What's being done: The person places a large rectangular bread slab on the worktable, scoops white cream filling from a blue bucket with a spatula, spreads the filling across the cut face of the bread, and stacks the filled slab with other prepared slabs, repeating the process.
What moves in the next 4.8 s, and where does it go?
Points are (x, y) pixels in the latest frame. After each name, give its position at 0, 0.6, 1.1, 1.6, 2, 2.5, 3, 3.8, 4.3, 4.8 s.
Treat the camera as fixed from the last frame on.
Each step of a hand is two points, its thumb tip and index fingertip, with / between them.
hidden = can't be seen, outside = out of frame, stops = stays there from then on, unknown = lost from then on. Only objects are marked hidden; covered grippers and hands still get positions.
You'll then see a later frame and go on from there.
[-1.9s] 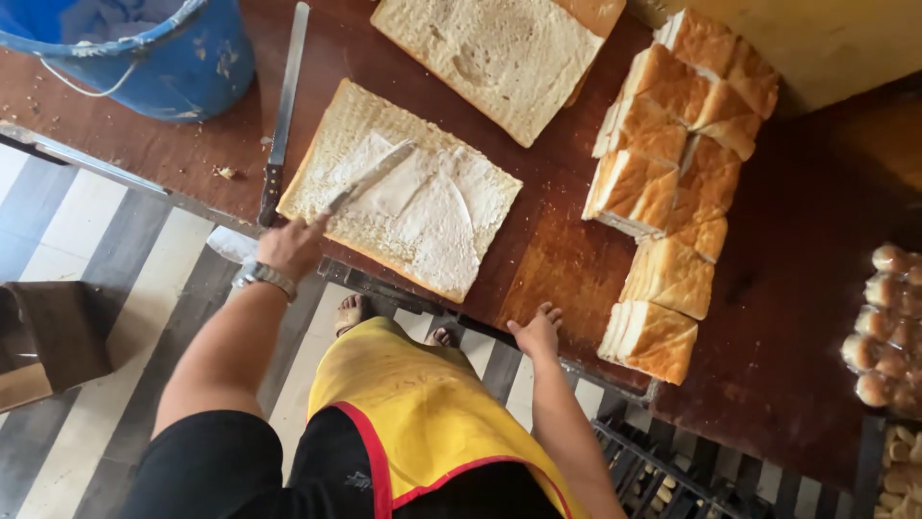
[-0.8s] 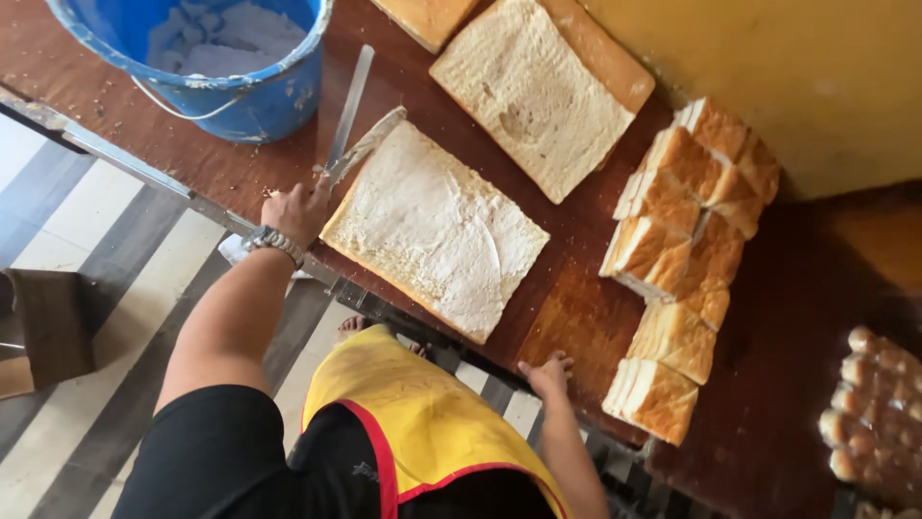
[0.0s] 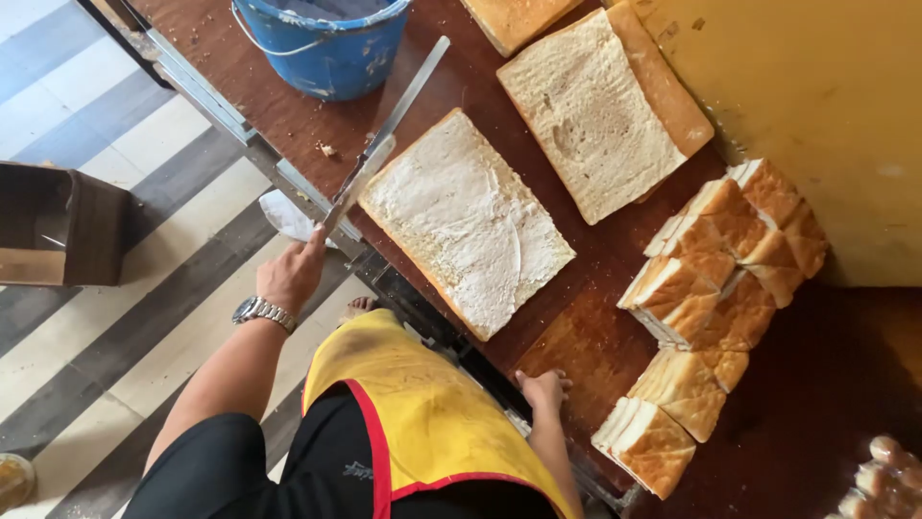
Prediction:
metal spreading spatula: (357, 183) (377, 182) (406, 283) (406, 308) (420, 233) (434, 220) (446, 236) (428, 259) (408, 261) (420, 316)
left hand: (322, 251)/(324, 227) (346, 225)/(348, 202) (351, 313)/(356, 309) (342, 323)/(347, 319) (379, 277)/(386, 271) (396, 261)/(400, 254) (408, 267)/(412, 271) (371, 296)/(378, 286) (358, 299)/(363, 286) (361, 326)/(370, 317)

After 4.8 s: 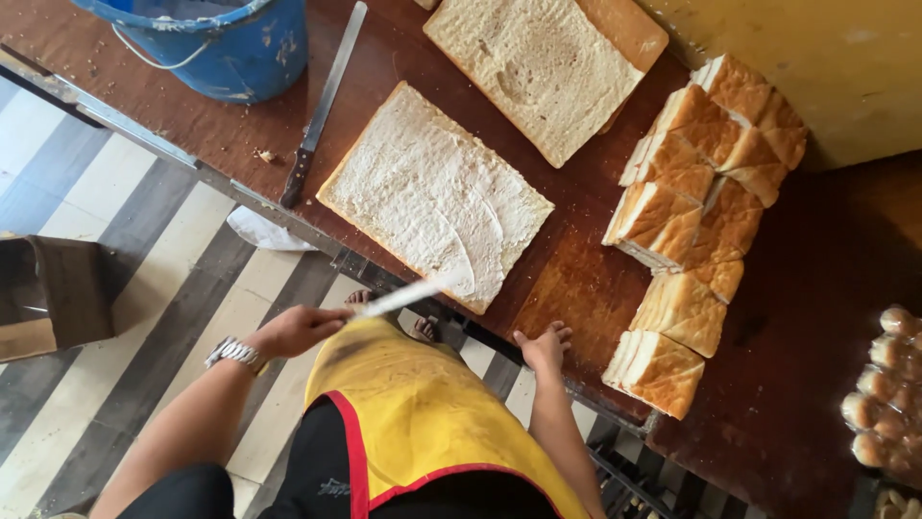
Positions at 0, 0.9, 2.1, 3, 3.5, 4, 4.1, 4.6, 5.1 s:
metal spreading spatula: (396, 300) (363, 231) (362, 143) (366, 170) (326, 143) (478, 228) (491, 240) (491, 257) (521, 280)
left hand: (338, 324)/(347, 313) (311, 285)/(318, 266) (340, 181)/(345, 167) (332, 218)/(335, 207) (315, 223)/(305, 196) (440, 272)/(443, 260) (449, 280)/(451, 267) (442, 299)/(451, 280) (465, 317)/(467, 291)

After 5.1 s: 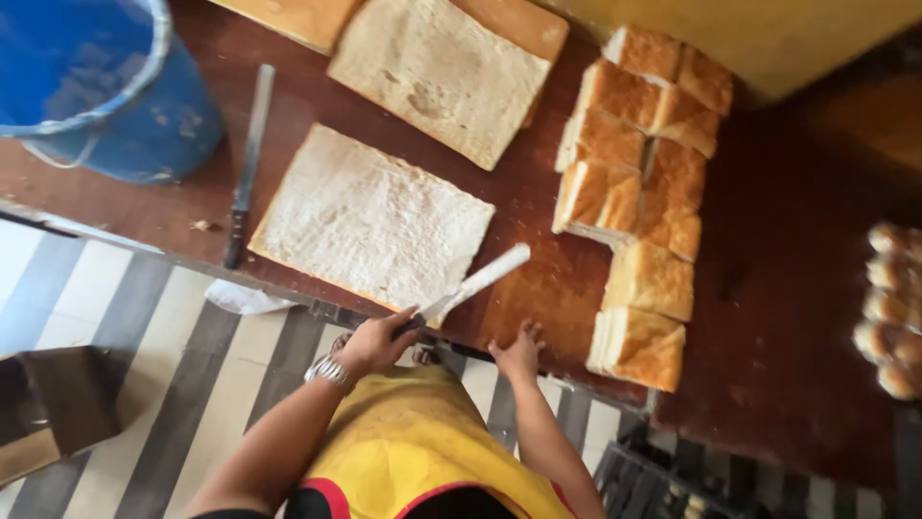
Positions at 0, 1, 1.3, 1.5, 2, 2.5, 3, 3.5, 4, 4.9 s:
metal spreading spatula: (468, 285) (23, 106) stops
bread slab with dark crust: (438, 76) (438, 76) (438, 76) (438, 76) (445, 66) (444, 90) (409, 120) (379, 185) (365, 212) (374, 217)
left hand: (414, 335)/(414, 309) (14, 100)/outside (42, 59)/outside (261, 81)/(263, 52) (373, 55)/(349, 18) (380, 40)/(372, 39) (316, 92)/(320, 78) (297, 186)/(289, 166) (263, 223)/(257, 199) (275, 234)/(265, 213)
right hand: (490, 346)/(532, 318) (481, 333)/(492, 330) (494, 276)/(496, 274) (494, 209)/(501, 203) (498, 141)/(512, 140) (522, 100)/(525, 103) (531, 159)/(518, 157) (459, 254)/(464, 246) (449, 291)/(454, 280) (451, 307)/(464, 301)

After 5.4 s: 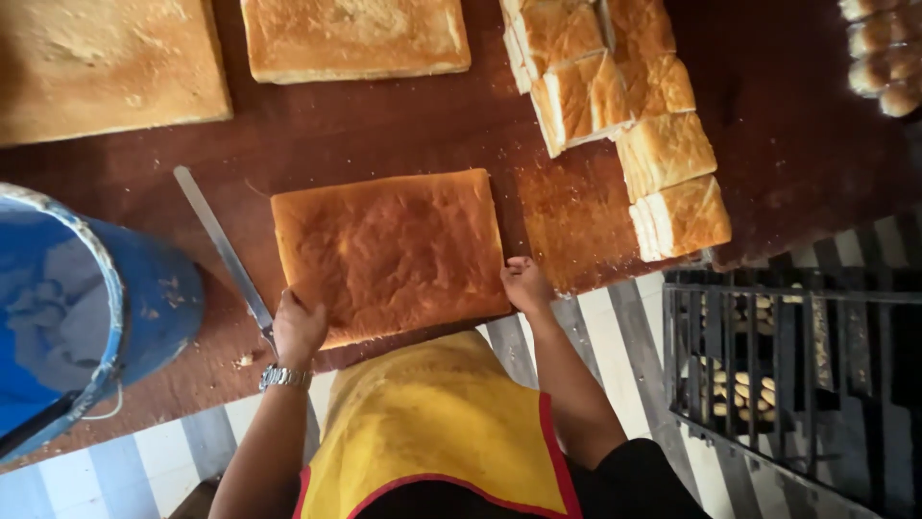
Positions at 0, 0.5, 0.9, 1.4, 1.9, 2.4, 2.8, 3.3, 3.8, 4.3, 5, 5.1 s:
cream-covered bread slab: hidden hidden hidden (376, 97) (398, 208) (390, 204) (394, 205) (393, 208) (399, 193) (397, 193) (392, 181) (392, 181)
bread slab with dark crust: (390, 257) (397, 247) (388, 216) (364, 87) hidden hidden hidden hidden hidden hidden hidden hidden
thick golden bread slab: (357, 35) (357, 35) (357, 35) (357, 35) (357, 35) (357, 35) (357, 35) (357, 35) (357, 35) (357, 35) outside outside
left hand: (318, 302)/(297, 291) (311, 256)/(293, 249) (308, 219)/(301, 217) (271, 193)/(246, 150) (310, 284)/(295, 278) (286, 266)/(276, 267) (298, 246)/(290, 243) (299, 261)/(294, 266) (294, 145)/(284, 143) (294, 144)/(276, 141) (270, 60)/(274, 73) (279, 79)/(282, 92)
right hand: (502, 267)/(509, 261) (482, 240)/(482, 233) (477, 199)/(468, 199) (516, 153)/(511, 119) (508, 261)/(511, 251) (508, 249)/(512, 246) (494, 225)/(502, 221) (500, 213)/(505, 205) (487, 144)/(496, 139) (485, 145)/(492, 136) (458, 41)/(460, 42) (465, 60)/(468, 56)

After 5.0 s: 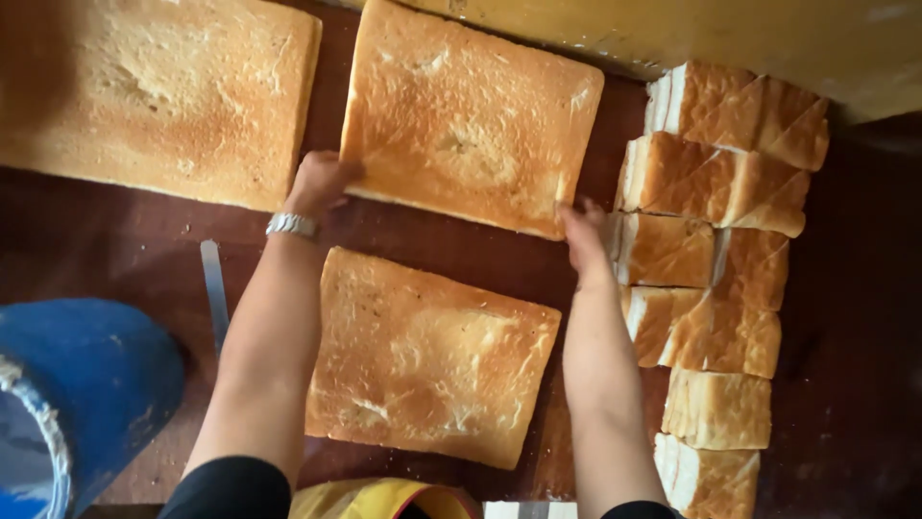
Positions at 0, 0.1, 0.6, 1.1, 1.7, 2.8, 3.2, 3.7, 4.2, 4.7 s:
cream-covered bread slab: (429, 358) (429, 358) (429, 358) (429, 358) (429, 358) (429, 358) (429, 358) (403, 470) (403, 463) (405, 456)
thick golden bread slab: (471, 121) (469, 133) (472, 133) (470, 180) (469, 320) (428, 349) stops
left hand: (354, 161)/(353, 170) (356, 184)/(353, 193) (373, 97)/(365, 120) (379, 119)/(376, 124) (312, 344)/(314, 310) (322, 363)/(313, 358) (332, 324)/(323, 307) (318, 433)/(314, 419) (303, 422)/(278, 407) (312, 427)/(273, 409)
right hand: (563, 203)/(564, 196) (561, 220)/(565, 209) (583, 141)/(577, 140) (578, 168)/(576, 170) (617, 373)/(621, 339) (541, 400)/(539, 387) (548, 365)/(559, 346) (514, 447)/(516, 424) (515, 460)/(522, 448) (512, 450)/(520, 449)

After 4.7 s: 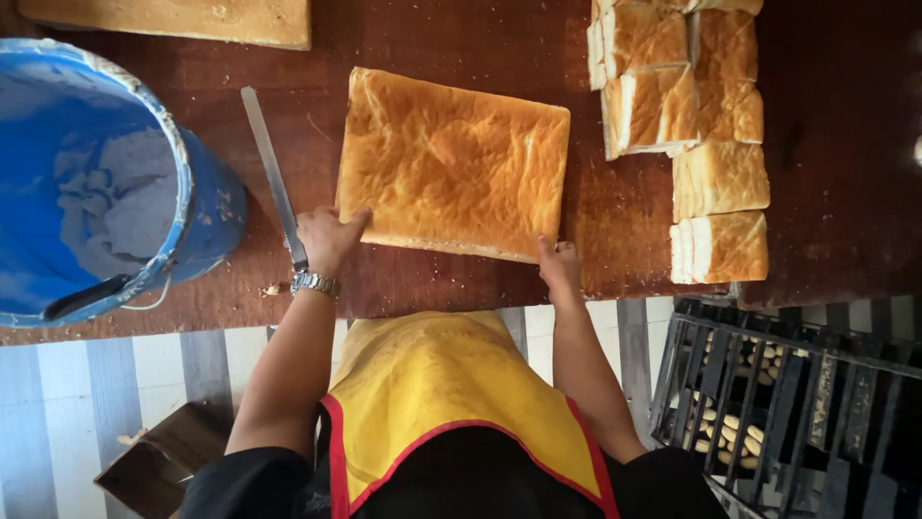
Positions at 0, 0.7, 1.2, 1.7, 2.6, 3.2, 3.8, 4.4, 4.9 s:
cream-covered bread slab: (449, 249) (459, 247) (453, 244) (462, 102) (458, 51) stops
thick golden bread slab: (454, 163) (454, 165) (448, 156) (458, 5) outside stops
flat golden bread slab: (173, 20) (173, 20) (173, 20) (173, 20) (173, 20) (173, 20) outside outside (183, 90)
left hand: (368, 212)/(332, 212) (362, 217)/(338, 224) (367, 188)/(389, 193) (387, 66)/(392, 68) (310, 408)/(312, 407) (183, 346)/(154, 336) (247, 305)/(230, 298) (262, 323)/(263, 323) (234, 315)/(234, 302)
right hand: (541, 235)/(549, 247) (541, 233)/(526, 247) (515, 204)/(492, 206) (526, 56)/(509, 74) (329, 188)/(319, 177) (279, 224)/(269, 212) outside outside (316, 182)/(331, 129)

